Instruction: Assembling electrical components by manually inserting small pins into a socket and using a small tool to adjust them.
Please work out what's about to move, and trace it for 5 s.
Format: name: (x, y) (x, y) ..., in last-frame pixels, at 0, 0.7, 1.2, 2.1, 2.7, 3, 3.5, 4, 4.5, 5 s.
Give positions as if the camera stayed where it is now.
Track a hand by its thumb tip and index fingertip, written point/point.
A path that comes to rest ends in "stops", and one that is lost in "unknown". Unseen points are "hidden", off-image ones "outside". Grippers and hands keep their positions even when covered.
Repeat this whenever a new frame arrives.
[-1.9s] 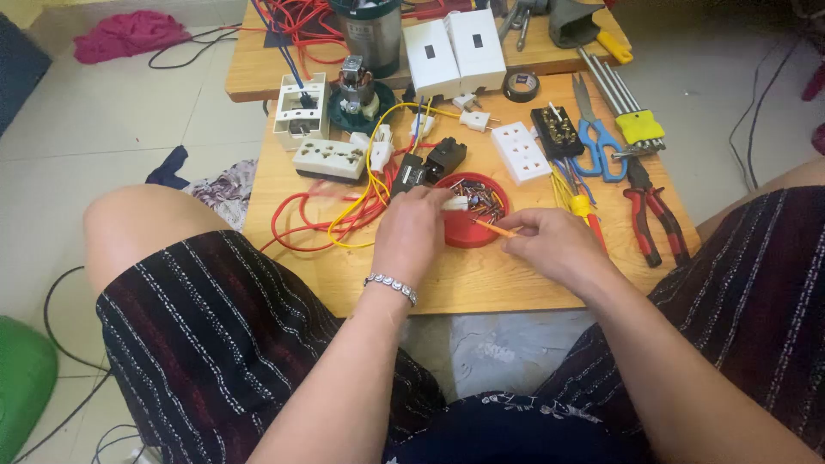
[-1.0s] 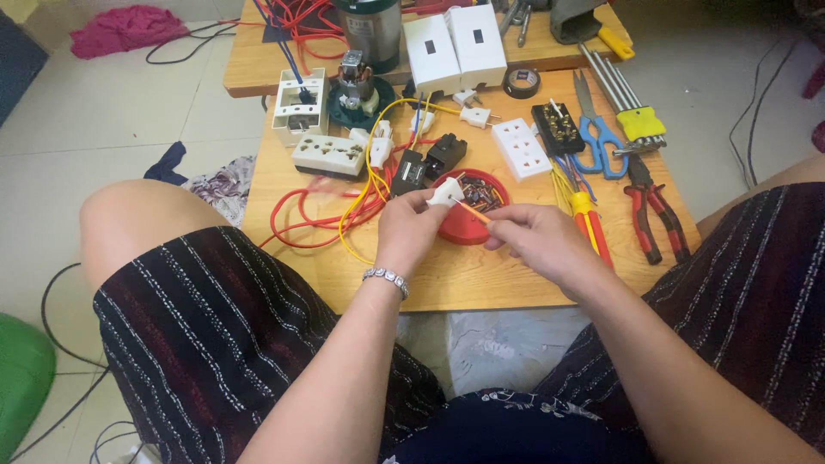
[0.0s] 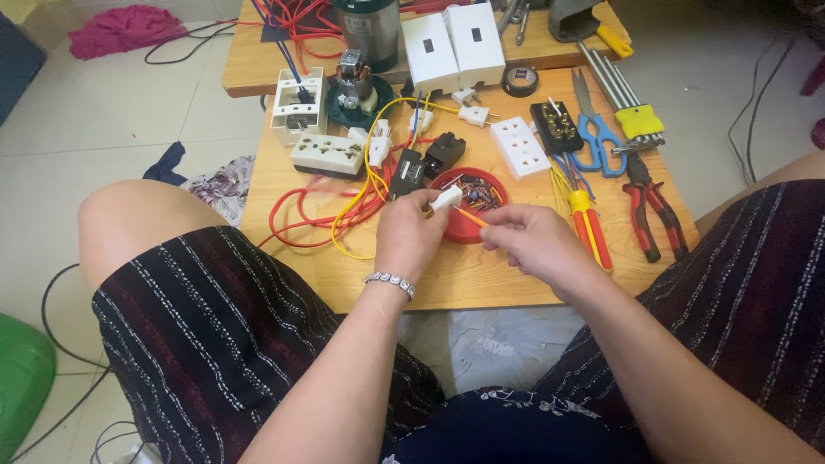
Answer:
small orange screwdriver: (474, 219) (475, 218) (474, 219) (478, 222) (477, 222) (485, 224) (490, 225) (485, 218) (476, 215) (475, 214)
right hand: (488, 234)/(487, 222) (496, 225)/(485, 223) (488, 234)/(487, 220) (479, 244)/(479, 220) (497, 236)/(481, 218) (499, 247)/(489, 222) (502, 248)/(494, 225) (496, 240)/(489, 219) (498, 237)/(485, 215) (495, 230)/(485, 212)

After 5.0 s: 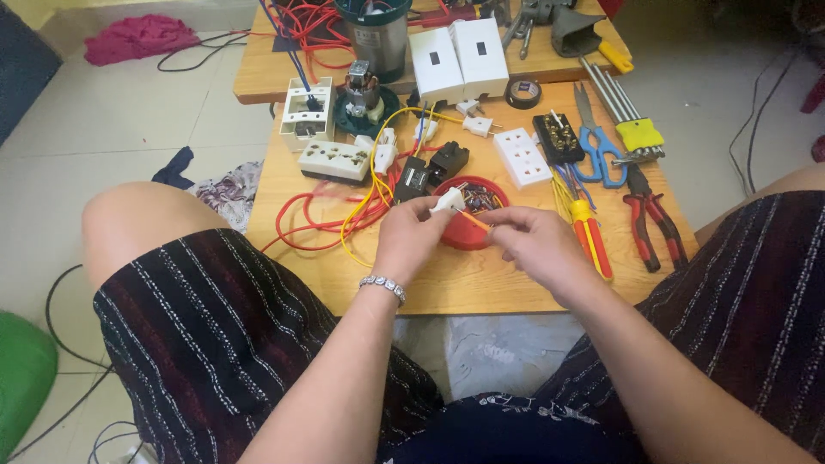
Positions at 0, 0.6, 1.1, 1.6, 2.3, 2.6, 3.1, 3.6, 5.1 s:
white plug casing half: (449, 201) (451, 209) (456, 207) (456, 207) (457, 211) (460, 212) (449, 202) (448, 201) (413, 182)
left hand: (448, 216)/(444, 207) (449, 225)/(448, 211) (451, 225)/(453, 211) (452, 222)/(454, 210) (451, 225)/(456, 207) (455, 229)/(458, 205) (445, 213)/(444, 206) (446, 217)/(445, 201) (412, 197)/(409, 184)

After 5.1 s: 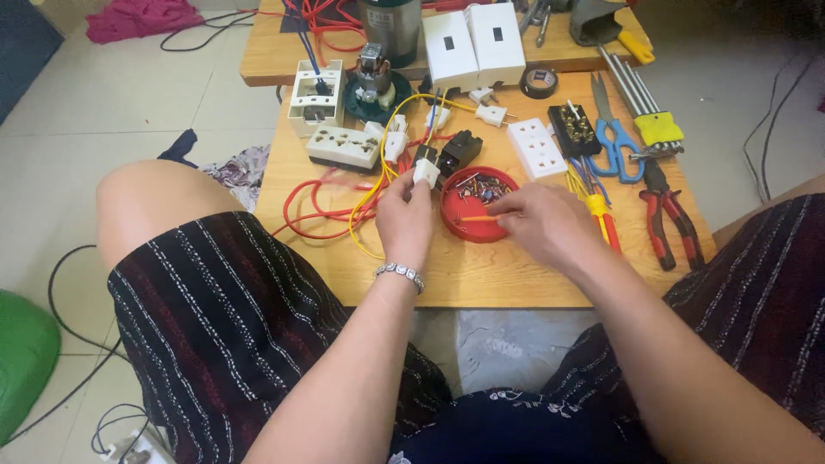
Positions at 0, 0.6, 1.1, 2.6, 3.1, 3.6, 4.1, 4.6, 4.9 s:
small orange screwdriver: (483, 218) (490, 216) (506, 191) (519, 189) (573, 175) (556, 178) (534, 188) (472, 210) (472, 212)
white plug casing half: (425, 171) (429, 172) (437, 170) (493, 202) (539, 192) (531, 204) (538, 206) (547, 209) (547, 209)
white plug casing half: hidden hidden hidden (464, 183) (443, 184) stops
left hand: (424, 186)/(420, 173) (427, 185)/(422, 172) (433, 182)/(428, 171) (467, 200)/(462, 186) (445, 193)/(440, 187) (441, 193)/(434, 183) (440, 193)/(433, 183) (446, 194)/(430, 175) (453, 202)/(441, 172)
right hand: (504, 221)/(491, 216) (509, 223)/(497, 213) (518, 207)/(513, 192) (498, 184)/(505, 190) (555, 187)/(566, 185) (541, 191)/(549, 181) (524, 204)/(525, 194) (489, 227)/(484, 217) (487, 225)/(467, 200)

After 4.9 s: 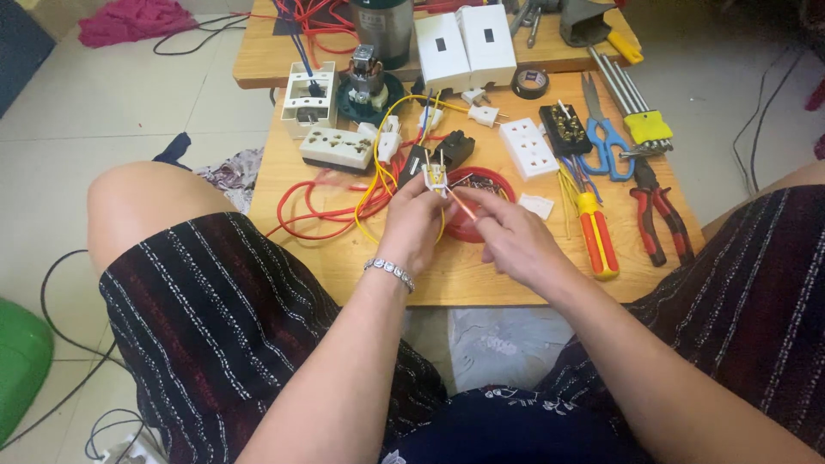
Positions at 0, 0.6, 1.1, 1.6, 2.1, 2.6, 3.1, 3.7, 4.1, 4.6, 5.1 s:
small orange screwdriver: (465, 209) (465, 213) (458, 228) (452, 231) (445, 230) (463, 231) (479, 233) (504, 184) (499, 188) (499, 188) (483, 196)
white plug casing half: (434, 178) (442, 179) hidden hidden hidden hidden hidden (449, 206) (456, 205) (464, 205) (460, 217)
left hand: (447, 200)/(435, 170) (456, 207)/(437, 157) (441, 171)/(436, 170) (429, 185)/(434, 178) (418, 188)/(423, 182) (424, 186)/(427, 180) (417, 188)/(419, 183) (412, 153)/(466, 170) (462, 165)/(494, 176) (451, 164)/(476, 186) (450, 158)/(473, 173)
right hand: (480, 222)/(460, 197) (480, 225)/(454, 197) (474, 239)/(442, 209) (470, 244)/(433, 216) (462, 242)/(425, 209) (542, 205)/(522, 169) (496, 245)/(471, 223) (493, 199)/(492, 197) (478, 193)/(482, 202) (479, 198)/(481, 200) (474, 210)/(471, 213)

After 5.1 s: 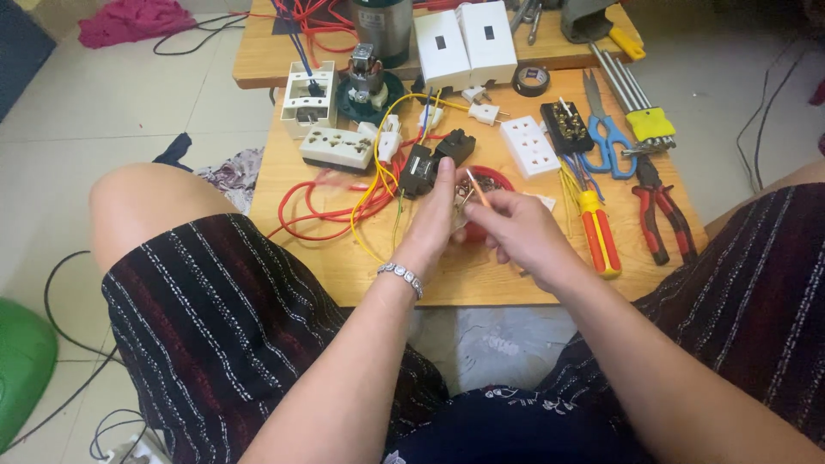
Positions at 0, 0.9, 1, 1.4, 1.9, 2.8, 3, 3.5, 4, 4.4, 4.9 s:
small orange screwdriver: (482, 196) (576, 173) (575, 174) (539, 172) (553, 169) (539, 145) (540, 140) (513, 177) (483, 220) stops
white plug casing half: (459, 217) (536, 186) stops
left hand: (448, 158)/(472, 172) (460, 208)/(458, 193) (464, 211)/(457, 195) (456, 197)/(447, 192) (461, 198)/(451, 194) (450, 183)/(442, 184) (448, 183)/(444, 186) (440, 185)/(442, 195) (442, 188)/(445, 203) (446, 196)/(447, 209) (446, 195)/(447, 210)
right hand: (473, 210)/(470, 213) (555, 192)/(556, 189) (555, 194)/(557, 189) (534, 192)/(532, 173) (534, 188)/(542, 183) (520, 168)/(532, 156) (519, 162)/(534, 139) (503, 181)/(508, 162) (499, 233)/(492, 224) stops

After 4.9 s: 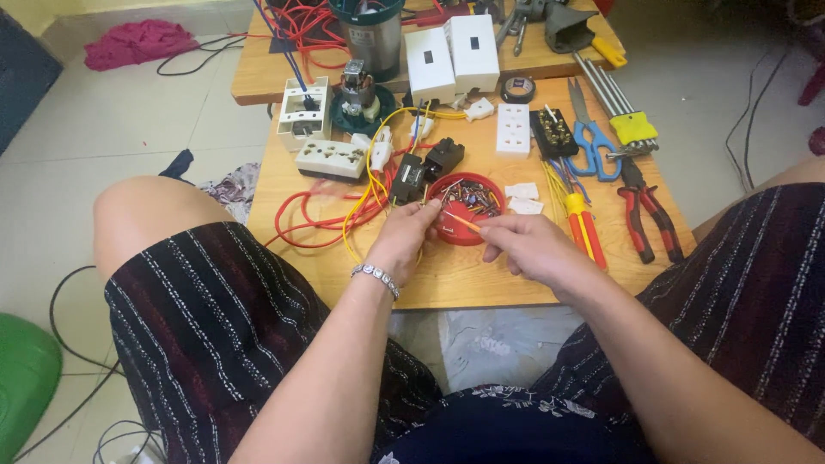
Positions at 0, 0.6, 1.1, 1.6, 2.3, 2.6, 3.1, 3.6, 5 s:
right hand: (490, 233)/(480, 230) (488, 229)/(477, 230) (487, 235)/(479, 226) (482, 242)/(475, 228) (483, 241)/(473, 235) (480, 246)/(480, 225) (485, 238)/(476, 215) stops

